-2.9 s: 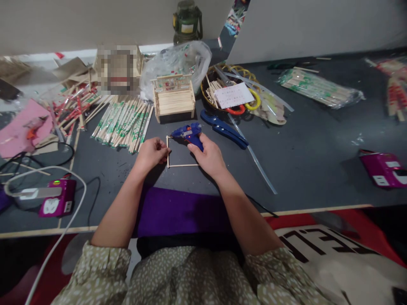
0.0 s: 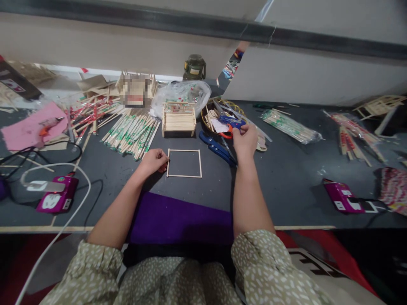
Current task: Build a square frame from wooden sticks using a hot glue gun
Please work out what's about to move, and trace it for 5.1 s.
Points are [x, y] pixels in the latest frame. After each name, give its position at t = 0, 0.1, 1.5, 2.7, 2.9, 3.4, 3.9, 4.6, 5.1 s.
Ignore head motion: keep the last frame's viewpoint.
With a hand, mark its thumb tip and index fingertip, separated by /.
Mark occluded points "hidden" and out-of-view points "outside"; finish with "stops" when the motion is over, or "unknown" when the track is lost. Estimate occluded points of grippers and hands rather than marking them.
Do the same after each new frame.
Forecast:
left hand: [169, 159]/[167, 161] [168, 159]/[167, 161] [167, 158]/[164, 163] [169, 166]/[171, 165] [168, 163]/[168, 165] [165, 153]/[164, 156] [156, 144]/[156, 147] [182, 168]/[181, 172] [179, 152]/[176, 164]
right hand: [235, 130]/[239, 128] [234, 130]/[238, 128] [196, 153]/[199, 158] [211, 164]/[202, 163] [215, 160]/[208, 158] [214, 157]/[209, 154] [191, 169]/[191, 172] [203, 159]/[203, 171] [216, 161]/[207, 151]

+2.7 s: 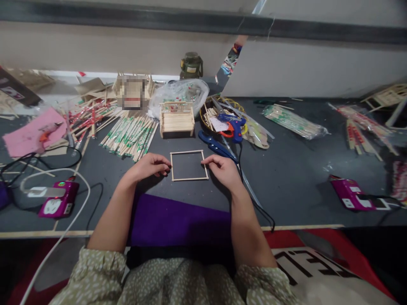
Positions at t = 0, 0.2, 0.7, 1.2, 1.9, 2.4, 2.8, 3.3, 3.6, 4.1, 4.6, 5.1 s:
left hand: [168, 168]/[171, 167] [168, 164]/[167, 166] [164, 155]/[164, 158] [155, 146]/[155, 148] [181, 169]/[180, 173] [177, 154]/[174, 166] [163, 143]/[162, 151] [174, 151]/[173, 147] [201, 149]/[195, 158] [171, 146]/[170, 144] [171, 178]/[173, 179] [172, 181]/[174, 182]
right hand: [211, 164]/[203, 163] [215, 160]/[208, 158] [214, 157]/[209, 153] [191, 170]/[191, 173] [202, 160]/[202, 172] [216, 160]/[206, 151] [196, 169]/[193, 168] [195, 154]/[194, 160] [198, 145]/[197, 155] [248, 124]/[251, 118] [208, 168]/[204, 168] [203, 177]/[201, 179]

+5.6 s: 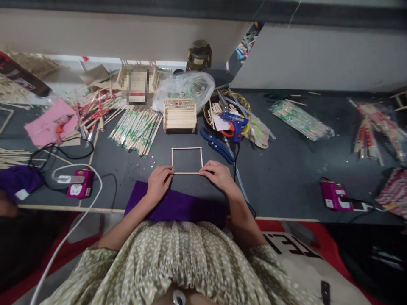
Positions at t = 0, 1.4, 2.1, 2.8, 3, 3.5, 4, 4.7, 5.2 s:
blue hot glue gun: [237, 124] [237, 124] [237, 124] [237, 122] [240, 121] [269, 134] [264, 137] [281, 146] [264, 131]
left hand: [172, 174]/[175, 175] [187, 149]/[192, 143] [138, 144]/[142, 142] [161, 160]/[165, 154] [161, 160]/[165, 155] [163, 159]/[166, 154] [161, 158]/[164, 157] [160, 156]/[160, 151] [159, 157]/[160, 153]
right hand: [200, 171]/[199, 174] [205, 171]/[203, 174] [212, 161]/[205, 154] [230, 130]/[237, 133] [232, 131]/[235, 137] [263, 145]/[262, 152] [255, 146]/[256, 151] [273, 157]/[271, 161] [254, 142]/[256, 146]

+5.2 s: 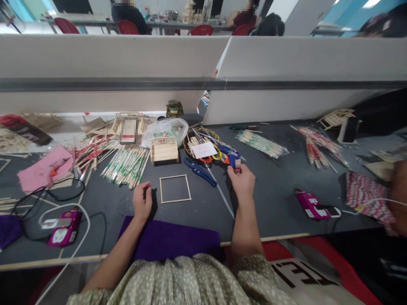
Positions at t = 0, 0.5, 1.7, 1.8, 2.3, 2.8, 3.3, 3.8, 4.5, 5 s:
blue hot glue gun: [232, 157] [236, 161] [242, 160] [241, 161] [242, 166] [248, 168] [238, 179] [250, 169] [227, 187] [226, 187]
white paper slip: [203, 150] [203, 150] [203, 150] [203, 150] [206, 150] [219, 195] [211, 194] [218, 181] [214, 178] [213, 179]
left hand: [149, 188]/[150, 184] [148, 188]/[150, 184] [183, 172]/[183, 165] [195, 166]/[194, 157] [197, 155]/[198, 156] [212, 186]/[211, 188] [202, 188]/[203, 190] [217, 191]/[216, 192] [215, 204]/[217, 198] [180, 178]/[176, 190]
right hand: [228, 166]/[231, 169] [233, 171]/[236, 174] [240, 170]/[241, 173] [238, 170]/[240, 174] [240, 178]/[241, 182] [244, 179]/[246, 184] [238, 186]/[236, 191] [248, 177]/[248, 182] [225, 193]/[228, 197] [214, 153]/[213, 150]

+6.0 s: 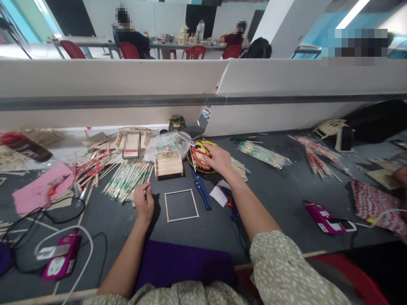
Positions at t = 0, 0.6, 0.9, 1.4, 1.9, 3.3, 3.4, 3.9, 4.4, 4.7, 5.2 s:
scissors with red and yellow handles: [198, 147] [228, 154] [245, 170] [259, 191] [246, 181] stops
dark blue pipe cutter: [201, 188] [201, 188] [201, 188] [201, 188] [201, 188] [200, 186] [201, 188] [184, 184] [185, 186] [182, 178] [178, 172]
left hand: [148, 188]/[150, 185] [153, 190]/[155, 187] [155, 190]/[157, 185] [158, 190]/[160, 185] [157, 192]/[162, 188] [163, 193]/[165, 190] [172, 197]/[175, 195] [191, 191]/[186, 191] [189, 191]/[186, 191] [185, 189]/[184, 187] [183, 182]/[183, 179]
right hand: [205, 155]/[202, 144] [234, 163]/[236, 153] [252, 177]/[255, 168] [265, 200]/[263, 191] [251, 188]/[249, 178] [203, 197]/[204, 194] [205, 199]/[206, 198] [197, 202]/[191, 200] [195, 207]/[197, 209] [213, 195]/[211, 195] [181, 207]/[183, 214]

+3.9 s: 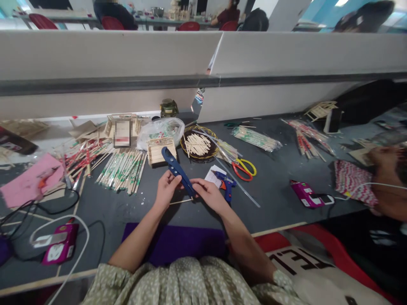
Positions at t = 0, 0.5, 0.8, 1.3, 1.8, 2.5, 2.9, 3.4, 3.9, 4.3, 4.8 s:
dark blue pipe cutter: [176, 169] [177, 171] [173, 163] [169, 157] [171, 160] [185, 164] [202, 174] [200, 175] [207, 140] [200, 131] [201, 130]
left hand: [183, 175]/[179, 176] [182, 176]/[179, 177] [177, 174]/[177, 172] [175, 168]/[176, 164] [174, 168]/[177, 167] [190, 177]/[189, 174] [199, 184]/[197, 181] [199, 187]/[194, 180] [190, 178]/[187, 172] [163, 175]/[163, 175] [161, 177]/[161, 176]
right hand: [189, 186]/[185, 185] [188, 190]/[190, 192] [205, 178]/[203, 178] [174, 191]/[177, 197] [206, 181]/[201, 182] [220, 176]/[214, 169] [224, 184]/[224, 193] [222, 180]/[217, 177] [231, 147]/[229, 148] [221, 134]/[219, 134] [219, 132]/[218, 132]

